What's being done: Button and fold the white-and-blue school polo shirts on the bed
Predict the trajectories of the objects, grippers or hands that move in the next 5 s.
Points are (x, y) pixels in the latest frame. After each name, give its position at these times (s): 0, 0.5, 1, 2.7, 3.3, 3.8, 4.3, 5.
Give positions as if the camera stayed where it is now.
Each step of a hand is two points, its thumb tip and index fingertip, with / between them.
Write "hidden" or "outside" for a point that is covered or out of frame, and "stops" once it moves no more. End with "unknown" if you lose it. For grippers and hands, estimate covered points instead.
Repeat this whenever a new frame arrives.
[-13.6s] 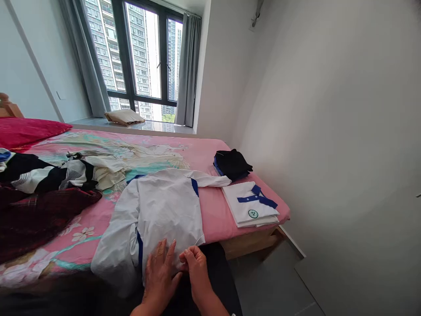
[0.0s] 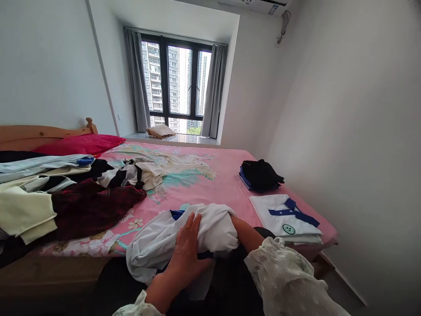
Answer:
white-and-blue long-sleeved polo shirt: (179, 235) (193, 232) (193, 233) (161, 246) (158, 236) (163, 242) (166, 238) (169, 235)
left hand: (207, 254)/(199, 216) (166, 225)/(172, 216) (136, 243)/(139, 244) unknown

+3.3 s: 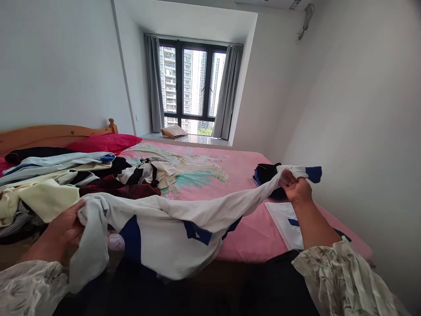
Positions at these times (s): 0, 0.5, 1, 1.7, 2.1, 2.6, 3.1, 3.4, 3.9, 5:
white-and-blue long-sleeved polo shirt: (172, 235) (178, 242) (181, 238) (183, 236) (186, 244) (183, 241) (185, 243) (186, 246) (186, 239) (197, 231)
right hand: (295, 176)/(287, 172) (197, 229)/(199, 216) unknown

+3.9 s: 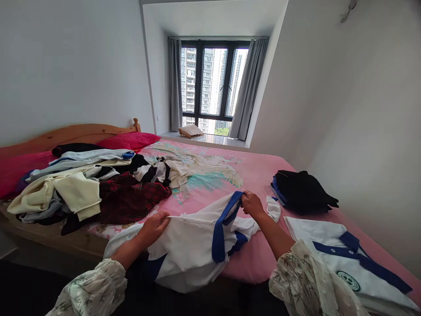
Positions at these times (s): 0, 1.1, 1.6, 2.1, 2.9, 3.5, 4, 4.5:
white-and-blue long-sleeved polo shirt: (191, 246) (203, 239) (210, 239) (213, 240) (223, 238) (222, 238) (277, 216) (234, 207)
left hand: (170, 220)/(171, 224) (164, 254)/(159, 248) (176, 295)/(173, 292) (155, 277)/(157, 280) (186, 293)/(181, 298) (169, 294)/(168, 281) (168, 251)/(165, 265) (179, 216)/(178, 225)
right hand: (242, 196)/(239, 199) (250, 191)/(247, 190) (267, 192)/(267, 191) (277, 194)/(277, 193) (287, 196)/(288, 196) (287, 195)/(289, 194) unknown

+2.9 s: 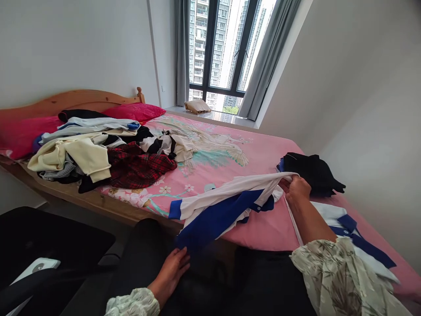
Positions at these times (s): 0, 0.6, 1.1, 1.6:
white-and-blue long-sleeved polo shirt: (224, 208) (223, 207) (288, 186) (238, 179)
left hand: (187, 247)/(183, 250) (174, 246)/(172, 237) (173, 209)/(170, 221) (183, 185)/(182, 193)

